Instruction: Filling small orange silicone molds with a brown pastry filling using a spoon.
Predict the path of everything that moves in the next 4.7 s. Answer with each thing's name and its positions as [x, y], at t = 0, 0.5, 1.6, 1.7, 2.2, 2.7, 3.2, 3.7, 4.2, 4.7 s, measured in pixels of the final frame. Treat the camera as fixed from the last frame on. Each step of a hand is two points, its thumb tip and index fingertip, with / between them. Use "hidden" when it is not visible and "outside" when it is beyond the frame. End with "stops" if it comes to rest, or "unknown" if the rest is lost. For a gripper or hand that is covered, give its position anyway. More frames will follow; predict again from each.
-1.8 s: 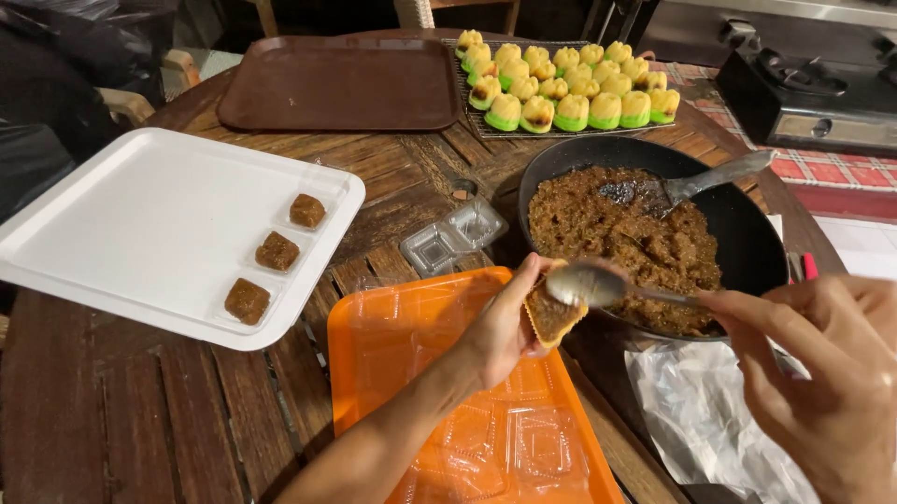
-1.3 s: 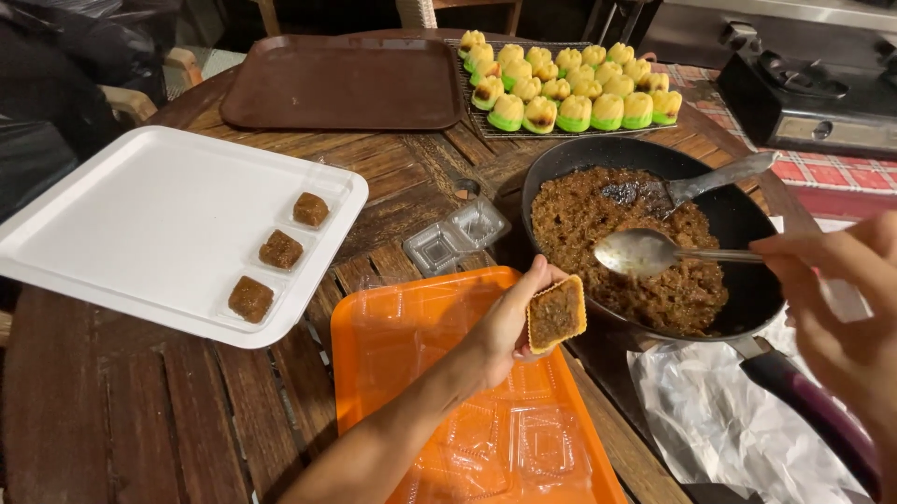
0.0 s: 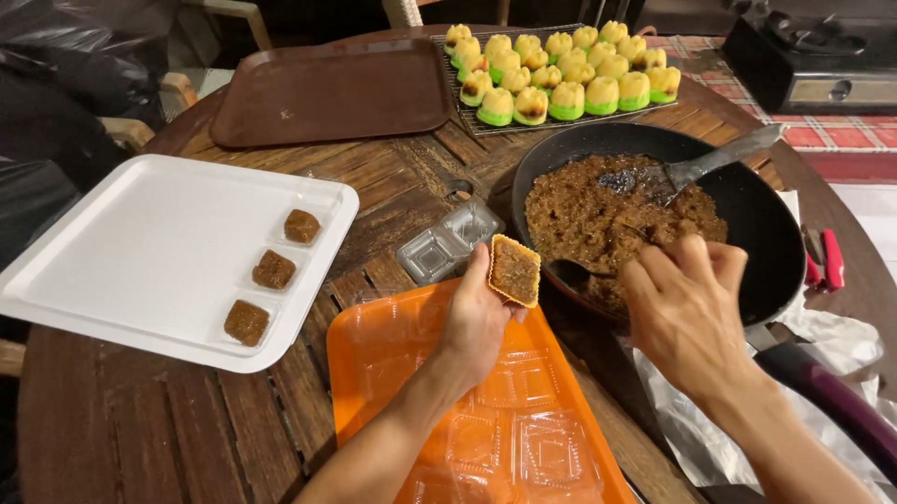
orange square silicone mold: [514, 272] [520, 271] [545, 286] [543, 286] [524, 270] [554, 298] [569, 327] [565, 323] [574, 336] [568, 323]
metal spoon: [591, 276] [653, 266] [604, 318] [602, 318] [654, 333] [657, 326] [662, 306] [672, 316] [682, 321] [662, 308]
left hand: [482, 247]/[517, 260] [489, 253]/[519, 252] [575, 325]/[554, 276] [573, 316]/[552, 280] [559, 303]/[534, 260] [573, 330]/[563, 278] [565, 357]/[589, 306] [576, 358]/[583, 311] [573, 369]/[602, 320] [572, 370]/[564, 280]
right hand: [650, 271]/[646, 298] [734, 295]/[728, 279] [675, 388]/[662, 381] [658, 392]/[656, 384] [719, 406]/[721, 433] [732, 384]/[705, 371] [778, 312]/[757, 304] [790, 335]/[768, 318] [811, 302]/[781, 299] [766, 294]/[745, 287]

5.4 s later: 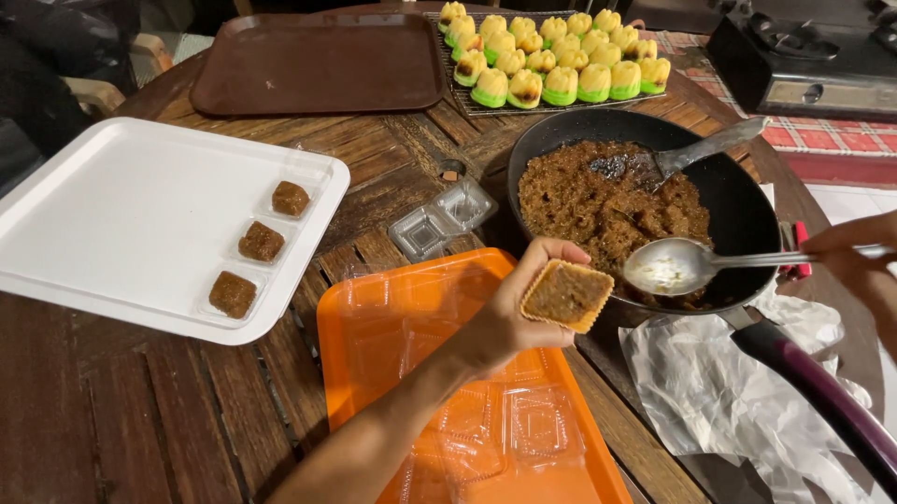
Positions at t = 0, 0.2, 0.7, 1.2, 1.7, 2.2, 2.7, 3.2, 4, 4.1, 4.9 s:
orange square silicone mold: [566, 295] [573, 295] [566, 279] [547, 267] [552, 268] [549, 266] [621, 320] [676, 311] [659, 324] [652, 325] [574, 309]
metal spoon: [712, 262] [701, 249] [634, 287] [628, 358] [618, 291] [632, 252] [642, 277] [657, 317] stops
clear plastic clamshell container: [443, 218] [443, 218] [443, 218] [443, 218] [443, 218] [443, 218] [443, 218] [443, 218] [443, 218] [450, 219] [507, 268]
left hand: [567, 343]/[580, 270] [571, 345]/[580, 268] [576, 318]/[557, 260] [552, 301]/[535, 250] [562, 307]/[542, 254] [559, 303]/[542, 258] [595, 345]/[628, 301] [463, 331]/[469, 304] [458, 257]/[438, 240] [455, 260]/[448, 246] [474, 231]/[487, 233]
right hand: [820, 241]/[800, 247] [816, 255]/[798, 246] [732, 347]/[725, 332] [725, 407]/[715, 386] [702, 340]/[696, 329] [709, 305]/[693, 284] [648, 315]/[596, 300] [699, 326]/[644, 287] [695, 328]/[638, 291] [686, 336]/[642, 279] [582, 330]/[578, 274]

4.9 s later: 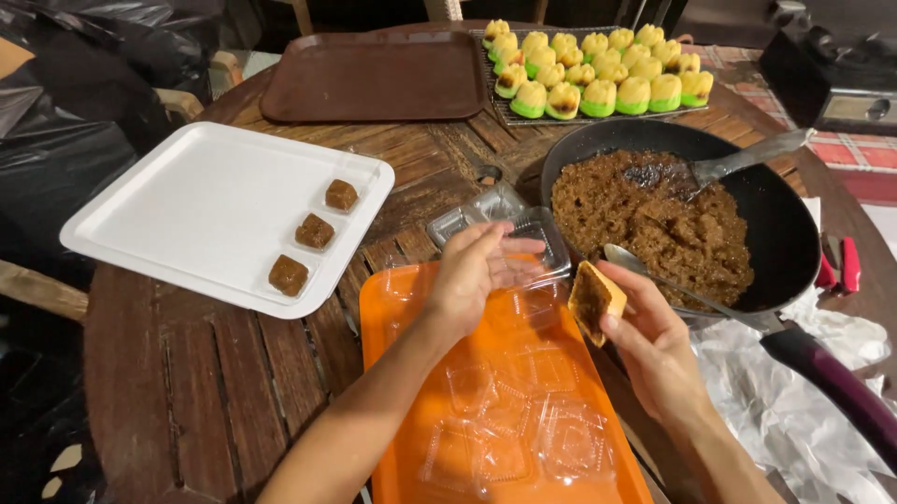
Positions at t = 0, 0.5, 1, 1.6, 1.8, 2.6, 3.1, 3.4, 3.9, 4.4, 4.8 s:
orange square silicone mold: [596, 301] [599, 301] [573, 292] [579, 296] [591, 288] [682, 276] [701, 283] [667, 340] [645, 386] [637, 381] [637, 381]
metal spoon: [666, 281] [666, 281] [666, 281] [666, 281] [666, 281] [666, 281] [666, 281] [666, 281] [666, 281] [649, 252] [633, 251]
clear plastic clamshell container: [534, 263] [554, 256] [554, 256] [549, 265] [551, 267] [585, 297] [575, 287] [560, 289] [566, 296] [557, 289] [557, 289]
left hand: [505, 225]/[517, 229] [536, 249]/[559, 223] [538, 257]/[562, 233] [528, 260]/[559, 230] [529, 259]/[553, 234] [554, 268]/[604, 286] [554, 264]/[587, 293] [560, 277]/[570, 292] [567, 286]/[566, 279] [551, 274]/[575, 290] [543, 272]/[579, 287]
right hand: [602, 320]/[601, 269] [601, 319]/[602, 270] [571, 301]/[585, 260] [571, 298]/[586, 267] [589, 291]/[595, 261] [705, 277]/[690, 243] [741, 291]/[702, 246] [698, 326]/[660, 307] [646, 359]/[636, 370] [726, 332]/[708, 319] [734, 315]/[733, 287]

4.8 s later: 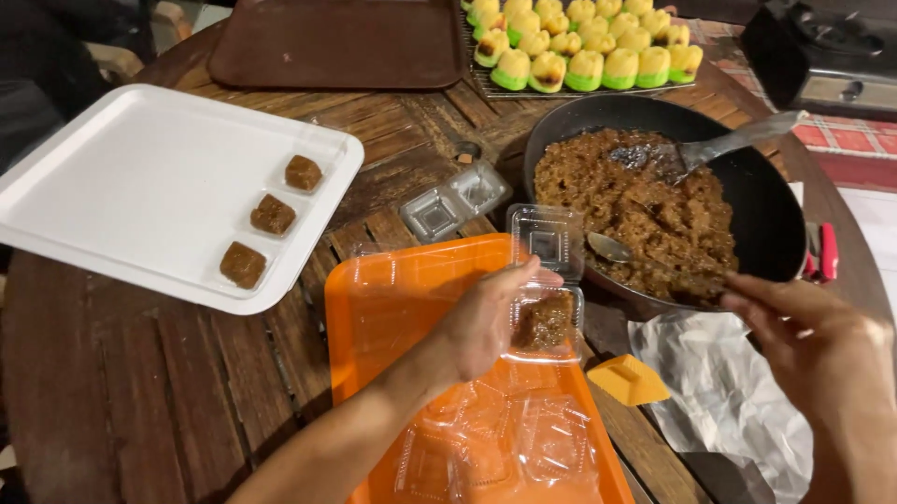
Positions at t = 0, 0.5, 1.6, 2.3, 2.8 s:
metal spoon: [648, 263] [635, 251] [577, 300] [559, 304] [559, 303]
clear plastic clamshell container: [544, 284] [539, 280] [530, 268] stops
left hand: [530, 268]/[567, 282] [518, 292]/[550, 275] [523, 247]/[552, 266] [508, 253]/[545, 268] [512, 248]/[552, 264]
right hand: [729, 311]/[729, 281] [702, 277]/[692, 260] [651, 393]/[639, 371] [640, 423]/[611, 377] [648, 410]/[615, 374]

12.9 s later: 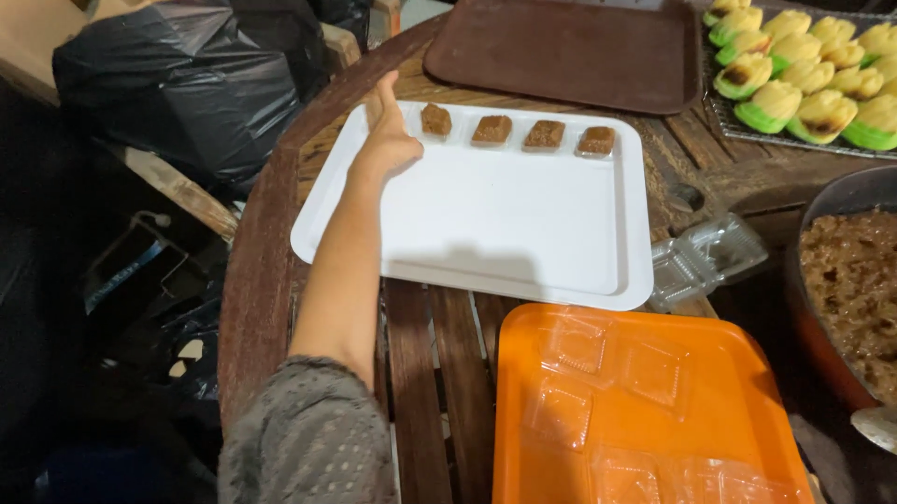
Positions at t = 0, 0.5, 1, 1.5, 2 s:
left hand: [409, 151]/[401, 80] [415, 143]/[424, 131] [450, 166]/[462, 147] [803, 502]/[814, 472] outside

